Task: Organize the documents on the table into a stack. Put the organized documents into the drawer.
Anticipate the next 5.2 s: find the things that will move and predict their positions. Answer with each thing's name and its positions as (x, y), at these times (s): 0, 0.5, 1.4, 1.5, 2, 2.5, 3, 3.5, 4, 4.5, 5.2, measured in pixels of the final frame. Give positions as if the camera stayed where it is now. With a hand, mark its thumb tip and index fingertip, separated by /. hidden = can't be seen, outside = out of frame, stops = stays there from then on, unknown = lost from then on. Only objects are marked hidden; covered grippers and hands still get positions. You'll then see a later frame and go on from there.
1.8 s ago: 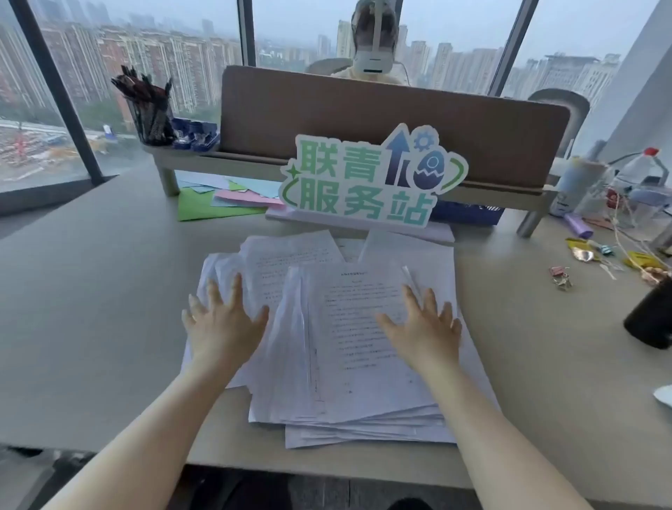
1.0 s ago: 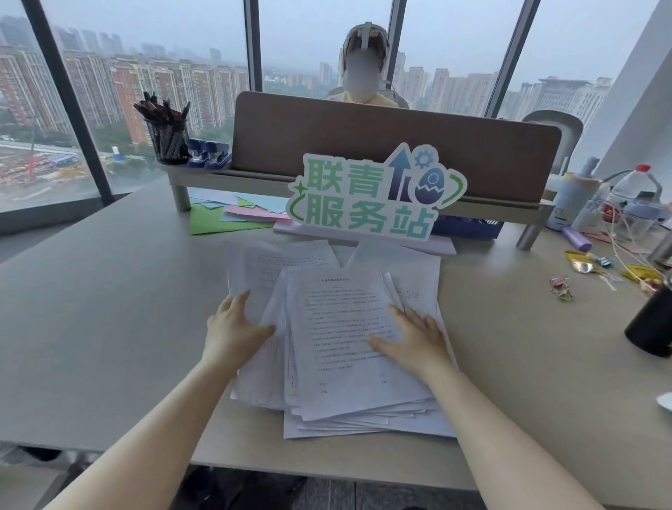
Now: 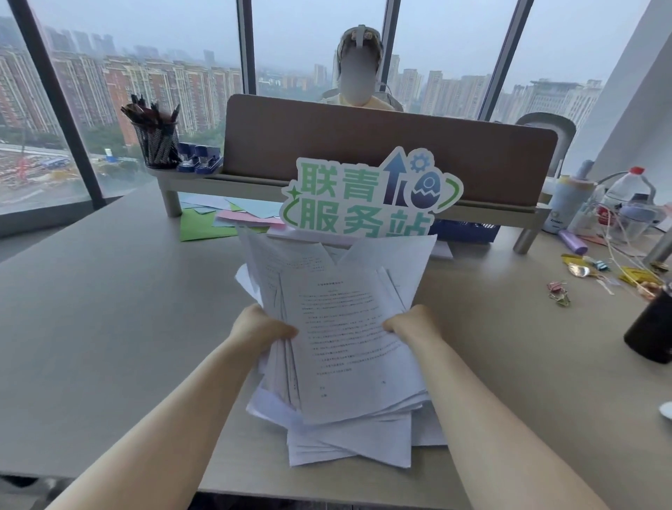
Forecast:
stack of white printed documents: (341, 342) (344, 339) (337, 277) (341, 250) (346, 235) (346, 267) (347, 272) (345, 272) (347, 275) (346, 274) (287, 237)
left hand: (298, 338)/(281, 323) (303, 343)/(289, 328) (287, 306)/(281, 273) (291, 277)/(274, 244) (298, 253)/(289, 238) (305, 244)/(294, 222) (305, 240)/(294, 224) (311, 236)/(275, 188) (310, 216)/(267, 161) (314, 279)/(306, 264) (238, 299)/(232, 294)
right hand: (390, 329)/(397, 324) (401, 332)/(402, 325) (389, 294)/(390, 277) (397, 265)/(400, 245) (399, 230)/(403, 213) (396, 238)/(395, 217) (407, 222)/(449, 173) (428, 189)/(419, 166) (431, 196)/(435, 161) (387, 267)/(382, 253) (312, 285)/(305, 291)

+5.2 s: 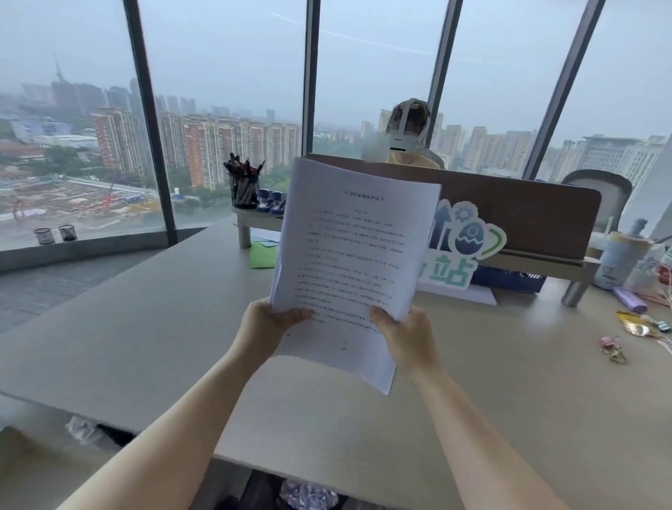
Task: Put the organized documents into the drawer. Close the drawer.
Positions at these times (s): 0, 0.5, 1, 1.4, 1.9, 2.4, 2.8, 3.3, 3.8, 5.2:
stack of white printed documents: (350, 268) (167, 293) outside outside outside outside stops
left hand: (310, 314)/(303, 310) (122, 352)/(109, 350) outside outside outside outside outside outside outside outside/(19, 480)
right hand: (371, 308)/(365, 312) (208, 347)/(198, 341) outside outside outside outside outside outside outside outside/(164, 469)

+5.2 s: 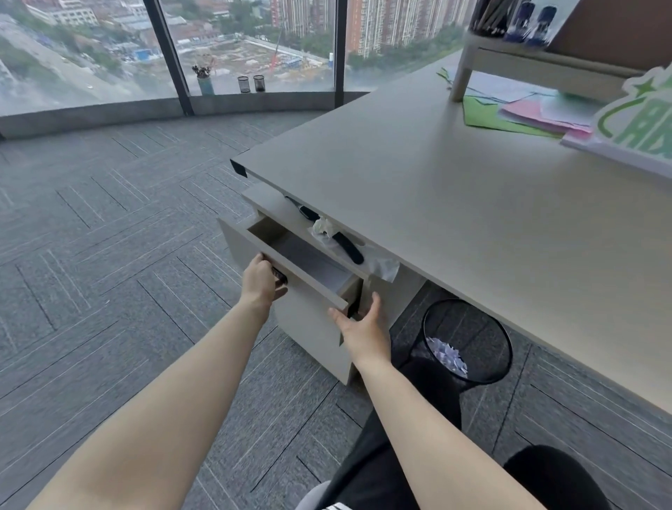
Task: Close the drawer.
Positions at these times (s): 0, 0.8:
beige cabinet drawer: (297, 271) (307, 253)
left hand: (268, 270)/(282, 256) (308, 261)/(318, 247)
right hand: (332, 305)/(376, 289) (350, 284)/(370, 287)

